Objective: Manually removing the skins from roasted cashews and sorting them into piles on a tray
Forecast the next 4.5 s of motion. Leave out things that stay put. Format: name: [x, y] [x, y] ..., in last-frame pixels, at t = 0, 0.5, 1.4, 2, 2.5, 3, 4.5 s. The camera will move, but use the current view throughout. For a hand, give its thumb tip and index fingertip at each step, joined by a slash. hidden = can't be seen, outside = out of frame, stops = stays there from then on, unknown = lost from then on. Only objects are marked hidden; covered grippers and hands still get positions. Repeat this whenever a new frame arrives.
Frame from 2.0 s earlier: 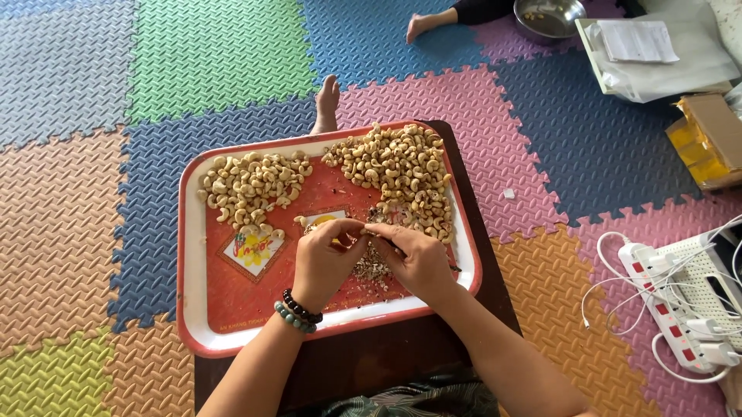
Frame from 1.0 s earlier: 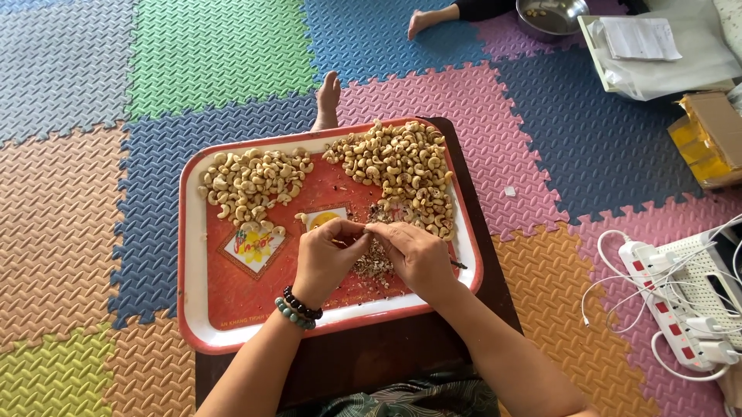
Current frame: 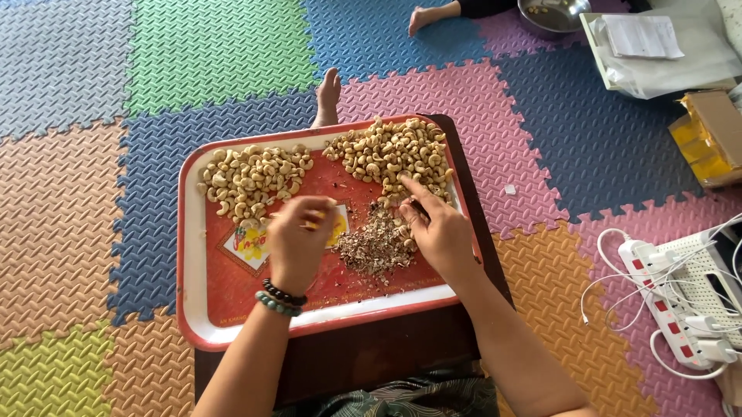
small dark peeling knife: [422, 212] [429, 220] [395, 228] [396, 242] [395, 245] [401, 237] [401, 240]
cashew nut: [328, 208] [311, 194] [312, 198] hidden hidden hidden hidden
left hand: [331, 208]/[329, 201] [368, 235]/[377, 222] [309, 196]/[308, 193] [349, 223]/[353, 210] [355, 229]/[358, 210] [360, 229]/[363, 208] [368, 232]/[364, 218]
right hand: [405, 207]/[405, 179] [389, 208]/[378, 181] [378, 227]/[377, 197] [370, 235]/[361, 221] [368, 238]/[360, 225] [376, 232]/[369, 213] [377, 232]/[371, 219]

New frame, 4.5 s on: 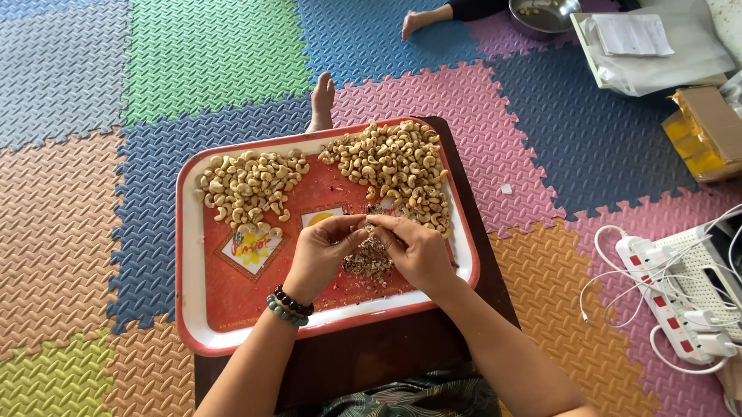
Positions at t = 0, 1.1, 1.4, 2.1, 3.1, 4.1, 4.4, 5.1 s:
left hand: [365, 233]/[362, 218] [361, 233]/[360, 217] [364, 233]/[362, 222] [367, 231]/[363, 220] [367, 235]/[359, 230] [366, 235]/[361, 238] [367, 237]/[361, 240] [363, 231]/[354, 241]

